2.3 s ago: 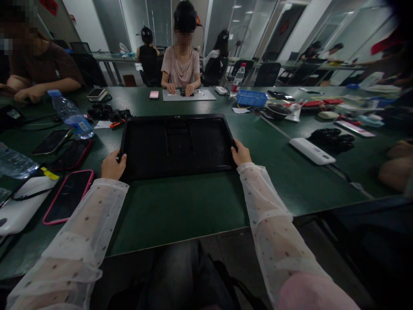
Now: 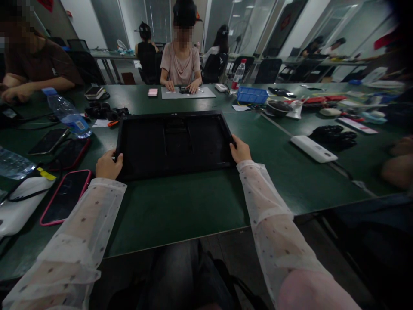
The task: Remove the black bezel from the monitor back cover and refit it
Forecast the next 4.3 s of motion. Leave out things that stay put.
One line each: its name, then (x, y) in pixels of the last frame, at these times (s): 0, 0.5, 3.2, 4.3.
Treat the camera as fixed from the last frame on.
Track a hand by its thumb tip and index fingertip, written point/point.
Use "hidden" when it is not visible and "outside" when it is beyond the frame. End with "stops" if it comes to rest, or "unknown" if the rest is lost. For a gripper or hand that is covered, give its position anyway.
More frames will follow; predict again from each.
black rectangular monitor bezel: (175, 144) (176, 145) (278, 128) (172, 124)
black monitor back cover: (175, 145) (176, 146) (276, 129) (272, 129)
left hand: (121, 155)/(118, 151) (123, 155)/(119, 151) (120, 155)/(118, 156) (111, 146)/(103, 141)
right hand: (231, 144)/(230, 134) (230, 145)/(230, 136) (258, 142)/(268, 128) (238, 135)/(246, 120)

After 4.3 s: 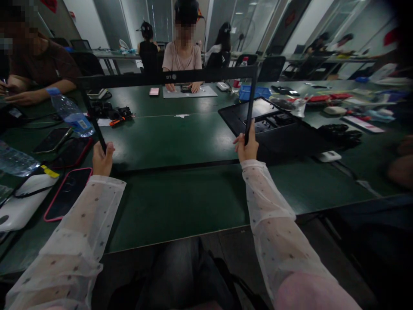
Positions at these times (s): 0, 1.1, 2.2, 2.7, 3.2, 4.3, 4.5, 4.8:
black rectangular monitor bezel: (173, 122) (176, 149) (180, 141) (171, 118) (177, 107) (176, 136) (176, 138) (176, 140)
black monitor back cover: (272, 128) (272, 128) (272, 128) (277, 128) (232, 125) (175, 141) stops
left hand: (113, 145)/(105, 140) (129, 156)/(127, 150) (144, 163)/(140, 160) (135, 155)/(131, 153) (132, 153)/(128, 150) (140, 168)/(135, 163) (140, 169)/(136, 165) (125, 153)/(121, 147)
right hand: (239, 134)/(247, 118) (228, 150)/(224, 141) (257, 137)/(262, 129) (281, 153)/(304, 155) (254, 141)/(265, 129) (228, 143)/(231, 131) (227, 145)/(231, 133) (228, 147)/(230, 136)

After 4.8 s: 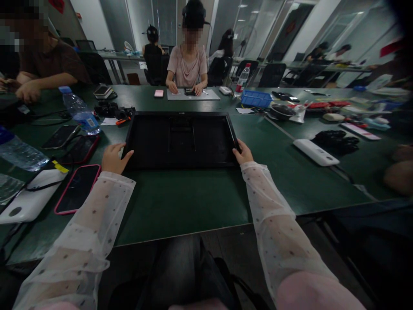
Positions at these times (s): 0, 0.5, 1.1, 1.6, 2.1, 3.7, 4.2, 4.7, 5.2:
black rectangular monitor bezel: (181, 140) (181, 140) (181, 140) (181, 140) (180, 140) (199, 132) (256, 129) (283, 132) (292, 98)
black monitor back cover: (180, 142) (181, 141) (181, 141) (181, 141) (180, 141) (199, 132) (256, 130) (280, 133) (277, 133)
right hand: (231, 149)/(233, 138) (231, 150)/(233, 138) (230, 145)/(232, 137) (230, 142)/(232, 138) (230, 141)/(232, 138) (241, 144)/(246, 135) (274, 155)/(291, 151) (271, 150)/(286, 137) (278, 139)/(300, 128)

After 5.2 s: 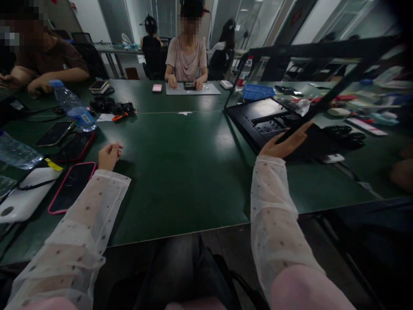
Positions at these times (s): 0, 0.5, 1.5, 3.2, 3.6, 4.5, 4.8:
black rectangular monitor bezel: (297, 90) (245, 115) (180, 146) (182, 94) (189, 108) (187, 130) (188, 131)
black monitor back cover: (281, 128) (281, 128) (281, 128) (239, 124) (188, 133) stops
left hand: (118, 143)/(122, 148) (123, 142)/(116, 137) (142, 158)/(140, 148) (130, 145)/(124, 145) (135, 148)/(129, 146) (151, 157)/(150, 153) (150, 158)/(147, 155)

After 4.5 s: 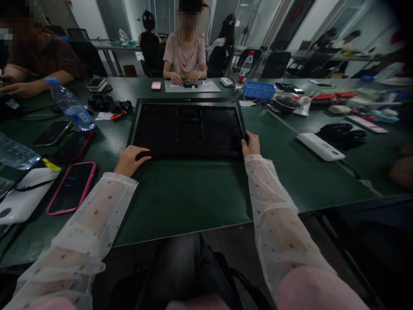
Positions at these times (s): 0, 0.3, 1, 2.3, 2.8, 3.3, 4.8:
black rectangular monitor bezel: (187, 128) (188, 129) (184, 135) (182, 138) (181, 137) hidden (226, 94)
black monitor back cover: (188, 131) (188, 131) (184, 136) (181, 139) (181, 137) hidden (283, 126)
left hand: (151, 156)/(150, 152) (150, 157)/(147, 154) (132, 149)/(129, 147) (125, 149)/(123, 150) (117, 146)/(120, 149) (119, 145)/(121, 151) (119, 142)/(116, 139)
right hand: (242, 140)/(242, 131) (241, 141)/(242, 132) (238, 143)/(238, 133) (233, 139)/(234, 135) (231, 141)/(234, 128) unknown

